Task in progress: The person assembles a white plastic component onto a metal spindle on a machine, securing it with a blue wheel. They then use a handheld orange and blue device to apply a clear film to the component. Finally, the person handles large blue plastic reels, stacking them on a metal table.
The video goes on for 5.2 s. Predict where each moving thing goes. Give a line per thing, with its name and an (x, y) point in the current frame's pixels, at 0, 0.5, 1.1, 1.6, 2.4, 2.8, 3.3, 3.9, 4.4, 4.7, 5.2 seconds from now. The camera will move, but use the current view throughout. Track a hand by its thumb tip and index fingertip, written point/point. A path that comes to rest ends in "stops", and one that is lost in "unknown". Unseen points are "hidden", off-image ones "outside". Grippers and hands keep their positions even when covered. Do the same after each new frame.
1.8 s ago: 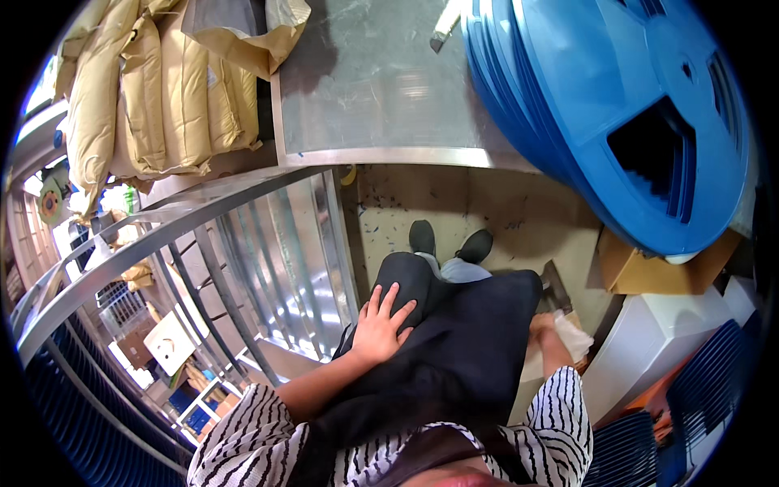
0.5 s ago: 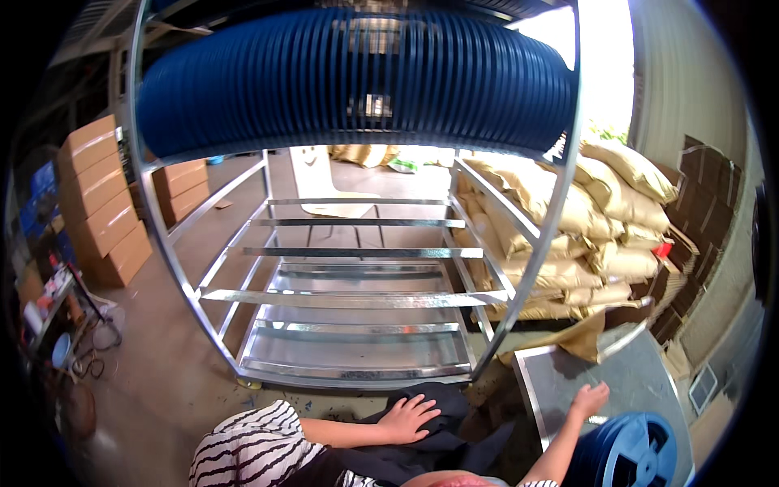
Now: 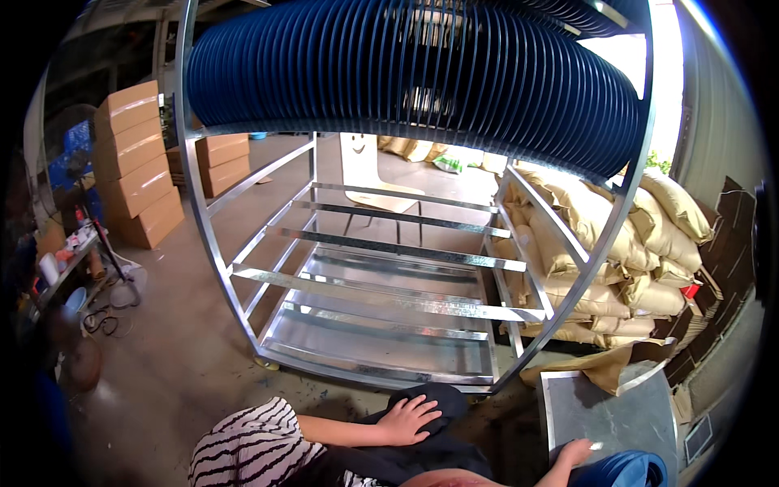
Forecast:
small knife with white taped handle: (595, 447) (560, 450) outside hidden hidden hidden hidden outside outside outside outside
single blue plastic reel: (635, 470) (635, 470) (635, 470) (635, 470) outside outside outside (486, 481) (469, 477) (470, 477) (463, 471)
stack of blue plastic reels: (623, 474) (623, 474) (623, 474) (623, 474) outside outside outside (477, 482) (459, 480) (461, 479) (453, 474)
left hand: (428, 433)/(441, 411) (449, 467)/(468, 448) (458, 486)/(481, 475) (615, 461)/(618, 427) (633, 451)/(623, 446) (641, 428)/(630, 444) (632, 423)/(631, 435) (434, 423)/(450, 429) (462, 410)/(469, 418) (422, 409)/(426, 409) (419, 441)/(424, 436)
right hand: (579, 441)/(586, 443) (561, 458)/(563, 459) outside unknown

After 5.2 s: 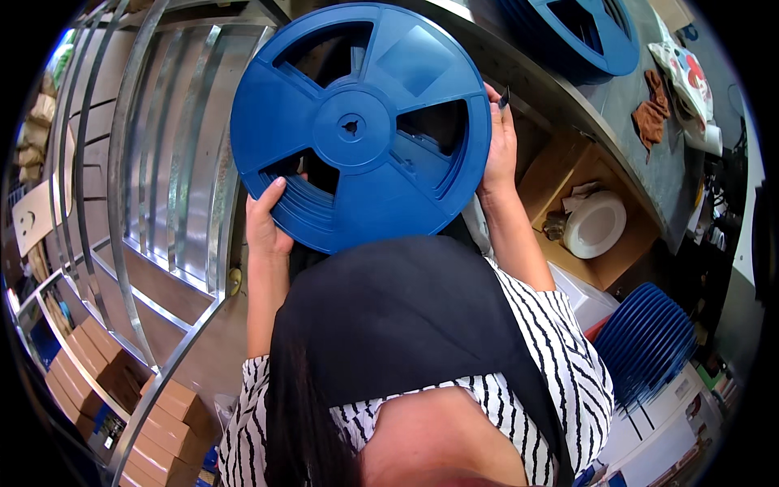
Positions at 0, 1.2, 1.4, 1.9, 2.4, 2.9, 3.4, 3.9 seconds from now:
small knife with white taped handle: (503, 100) (475, 83) (472, 83) (477, 80) (542, 88) (550, 95) (318, 240) (258, 274)
single blue plastic reel: (355, 127) (375, 110) (378, 108) (380, 105) (370, 95) (354, 73) (205, 270) (253, 189)
stack of blue plastic reels: (358, 136) (379, 122) (381, 119) (384, 116) (380, 102) (400, 75) (391, 72) (392, 63)
left hand: (284, 179)/(284, 161) (312, 174)/(294, 151) (314, 171)/(296, 150) (315, 165)/(301, 146) (311, 152)/(294, 134) (311, 126)/(294, 102) (318, 120)/(279, 89) (330, 113)/(279, 91)
right hand: (498, 97)/(480, 83) (454, 86)/(464, 91) (454, 86)/(465, 90) (457, 85)/(467, 91) (508, 75)/(518, 67) (499, 68)/(508, 29) (333, 263)/(300, 226) (271, 266)/(257, 261)

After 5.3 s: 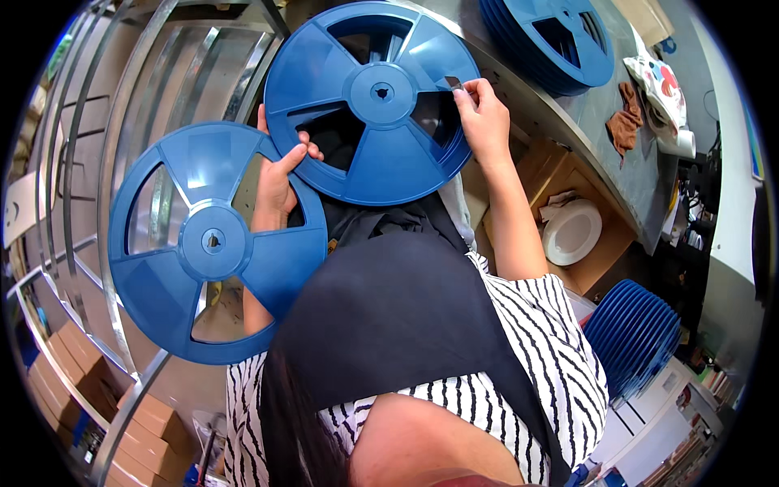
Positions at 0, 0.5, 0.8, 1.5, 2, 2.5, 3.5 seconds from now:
small knife with white taped handle: (454, 85) (453, 82) (456, 84) (436, 104) (265, 143) (285, 133) (280, 256)
single blue plastic reel: (215, 241) (213, 238) (211, 237) (224, 231) (229, 226) (235, 218) (240, 210)
stack of blue plastic reels: (377, 100) (376, 96) (377, 96) (383, 94) (384, 92) (397, 91) (386, 95)
left hand: (306, 146)/(267, 108) (307, 146)/(273, 108) (308, 147)/(274, 107) (315, 142)/(277, 104) (303, 141)/(284, 109) (314, 138)/(285, 103) (325, 129)/(285, 94)
right hand: (457, 92)/(466, 89) (439, 87)/(451, 97) (443, 88)/(450, 95) (402, 102)/(411, 102) (255, 164)/(263, 153) (274, 149)/(275, 143) (274, 269)/(273, 258)

